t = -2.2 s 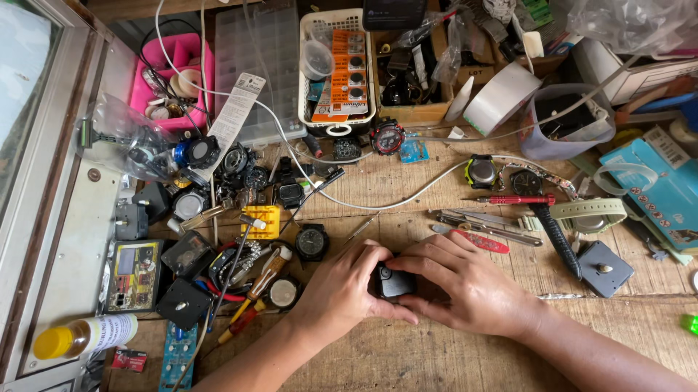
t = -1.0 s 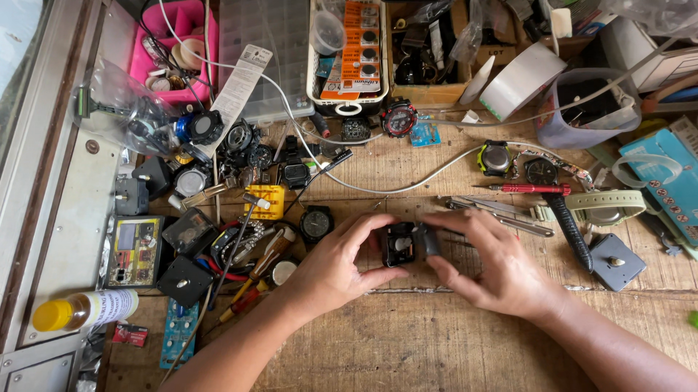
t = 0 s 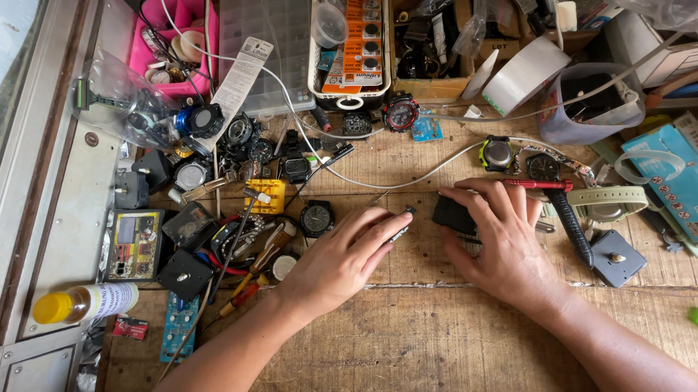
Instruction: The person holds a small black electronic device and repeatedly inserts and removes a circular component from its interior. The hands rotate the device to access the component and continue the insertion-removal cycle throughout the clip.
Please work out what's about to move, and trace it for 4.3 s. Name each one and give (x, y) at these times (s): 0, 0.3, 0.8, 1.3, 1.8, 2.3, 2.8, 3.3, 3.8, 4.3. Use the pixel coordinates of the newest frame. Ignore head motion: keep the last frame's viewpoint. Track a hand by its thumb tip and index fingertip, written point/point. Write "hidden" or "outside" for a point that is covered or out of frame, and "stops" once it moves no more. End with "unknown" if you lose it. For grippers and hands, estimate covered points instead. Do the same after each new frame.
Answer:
black clock movement housing: (399, 225) (401, 226) (408, 224) (413, 225) (402, 209) (396, 225) (411, 246) (411, 256) stops
left hand: (391, 251)/(408, 217) (390, 251)/(409, 219) (392, 252)/(413, 220) (378, 253)/(417, 227) (391, 248)/(403, 213) (400, 254)/(399, 213) (420, 281)/(399, 237) (423, 289)/(395, 257) stops
right hand: (447, 236)/(444, 191) (433, 241)/(429, 205) (424, 248)/(422, 232) (421, 249)/(416, 239) (424, 253)/(427, 249) (428, 251)/(431, 237) (421, 251)/(434, 240) (420, 253)/(434, 247) (417, 253)/(430, 236) (421, 248)/(427, 244)

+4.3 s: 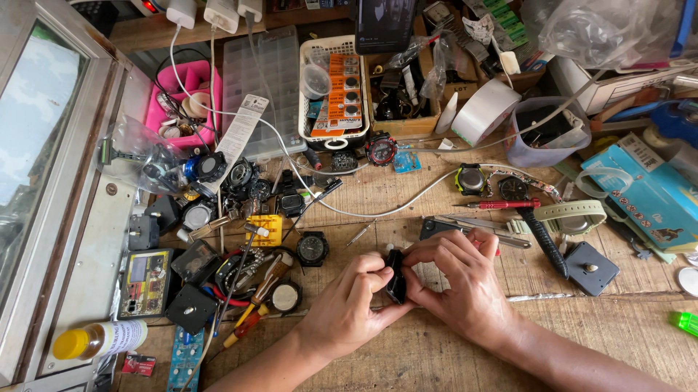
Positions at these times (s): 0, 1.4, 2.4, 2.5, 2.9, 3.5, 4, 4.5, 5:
left hand: (414, 306)/(383, 277) (391, 286)/(381, 257) (393, 282)/(381, 276) (390, 282)/(380, 274) (385, 274)/(375, 270) (392, 284)/(375, 275) (389, 280)/(373, 272) (395, 284)/(391, 265) (391, 280)/(392, 261)
right hand: (403, 268)/(407, 264) (406, 267)/(416, 251) (409, 273)/(406, 253) (409, 279)/(404, 254) (407, 278)/(407, 261) (404, 290)/(401, 262) (412, 286)/(401, 259) (403, 287)/(408, 271) (400, 284)/(408, 274)

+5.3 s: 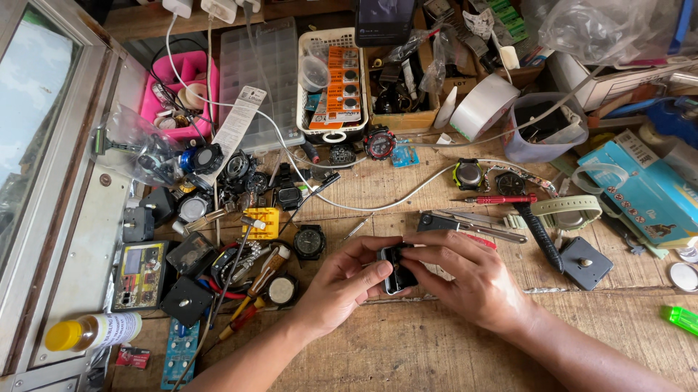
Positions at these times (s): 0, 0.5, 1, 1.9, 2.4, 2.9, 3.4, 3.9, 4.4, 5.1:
black clock movement housing: (396, 269) (394, 263) (384, 268) (378, 273) (379, 272) (380, 271) (376, 263) (349, 231) stops
small black plastic part: hidden hidden hidden (399, 266) (400, 265) (401, 262) (405, 252) (400, 252) (397, 257) (399, 260)
left hand: (386, 267)/(398, 245) (379, 259)/(403, 240) (391, 268)/(400, 254) (391, 272)/(393, 261) (391, 273)/(394, 263) (388, 272)/(396, 258) (381, 266)/(391, 253) (340, 236)/(349, 211) (342, 236)/(348, 209) (346, 240)/(352, 211)
right hand: (406, 266)/(405, 247) (408, 259)/(403, 246) (401, 271)/(406, 258) (402, 280)/(400, 257) (402, 278)/(404, 263) (404, 275)/(406, 261) (407, 271)/(405, 247) (410, 258)/(405, 239) (406, 265)/(406, 255) (406, 265)/(401, 256)

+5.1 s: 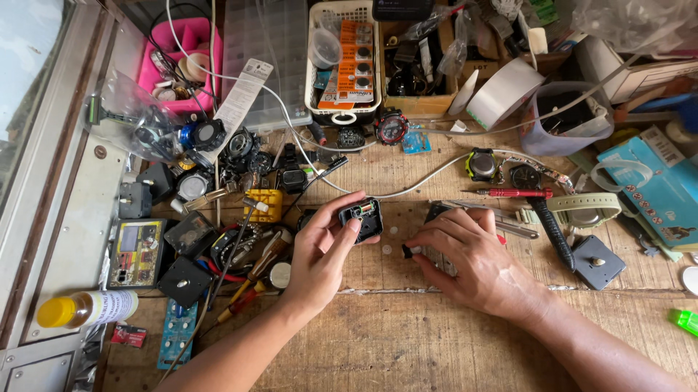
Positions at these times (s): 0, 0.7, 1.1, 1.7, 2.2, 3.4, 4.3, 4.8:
black clock movement housing: (361, 220) (367, 223) (367, 224) (372, 228) (373, 229) (386, 251) (374, 239) (378, 245)
small black plastic part: (409, 250) (416, 254) (418, 253) (412, 261) (416, 268) stops
white plastic gear: hidden hidden hidden hidden hidden (405, 261) (394, 245) (399, 251)
left hand: (356, 227)/(362, 197) (363, 231)/(370, 199) (364, 231)/(371, 199) (371, 235)/(378, 203) (373, 237)/(379, 204) (401, 272)/(409, 263) (389, 255)/(392, 252) (390, 259)/(395, 256)
right hand: (415, 256)/(411, 247) (421, 247)/(411, 234) (426, 248)/(421, 235) (419, 263)/(414, 238) (417, 262)/(424, 240) (410, 277)/(418, 262) (419, 266)/(427, 241) (422, 254)/(418, 232)

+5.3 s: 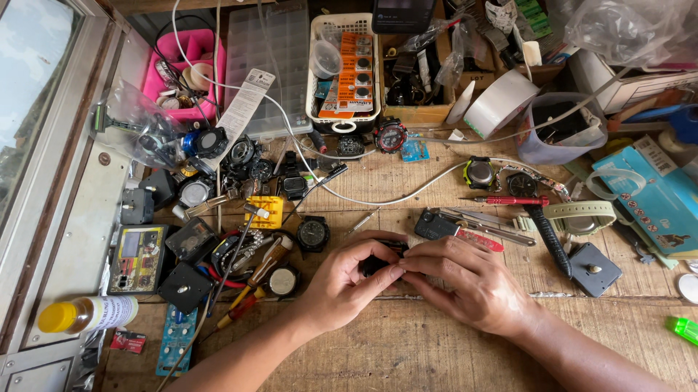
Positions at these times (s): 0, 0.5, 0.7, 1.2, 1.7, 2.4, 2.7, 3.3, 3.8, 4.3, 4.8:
black clock movement housing: (382, 257) (392, 250) (392, 252) (395, 251) (392, 248) (392, 246) (392, 246) (391, 245) (397, 246) (406, 252) (376, 235)
white plastic gear: (401, 262) (413, 247) (408, 248) (396, 253) (392, 249) (391, 246) (392, 246) (391, 245) (396, 246) (407, 249) (378, 234)
left hand: (398, 270)/(401, 273) (387, 265)/(392, 219) (387, 265)/(393, 220) (390, 269)/(397, 220) (385, 267)/(390, 216) (382, 264)/(390, 213) (383, 264)/(390, 215) (382, 264)/(390, 214) (388, 269)/(394, 217) (391, 270)/(398, 214) (370, 246)/(389, 238)
right hand: (409, 279)/(405, 261) (415, 261)/(424, 245) (410, 260)/(418, 243) (399, 266)/(404, 253) (403, 264)/(401, 250) (406, 265)/(396, 249) (407, 265)/(393, 245) (403, 270)/(391, 251) (401, 277)/(410, 222) (411, 274)/(413, 227) (422, 265)/(420, 223)

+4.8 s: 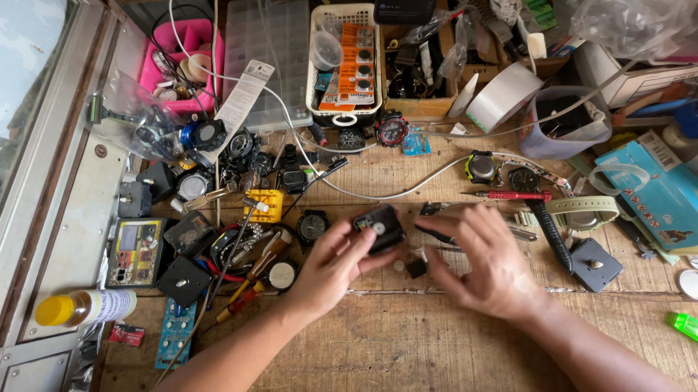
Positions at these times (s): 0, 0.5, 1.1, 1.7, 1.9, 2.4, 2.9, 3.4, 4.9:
black clock movement housing: (377, 230) (364, 228) (358, 227) (352, 216) (351, 215) (352, 214) (364, 219) (382, 233) (391, 243)
white plastic gear: (378, 229) (365, 227) (360, 225) (351, 215) (350, 214) (351, 214) (364, 219) (382, 233) (389, 243)
small translucent gear: hidden hidden (385, 251) (385, 251) (385, 251) (383, 252) (396, 246) (405, 236) hidden
left hand: (371, 240)/(390, 232) (366, 234)/(377, 218) (361, 230)/(372, 219) (350, 225)/(358, 205) (349, 225)/(353, 200) (352, 227)/(355, 199) (363, 235)/(367, 200) (379, 254)/(388, 215) (387, 262)/(400, 221)
right hand: (424, 260)/(422, 217) (431, 243)/(425, 233) (428, 253)/(421, 247) (410, 254)/(400, 247) (399, 270)/(396, 262) (385, 267)/(384, 250) (397, 250)/(403, 245) (415, 244)/(418, 231) (406, 243)/(420, 234)

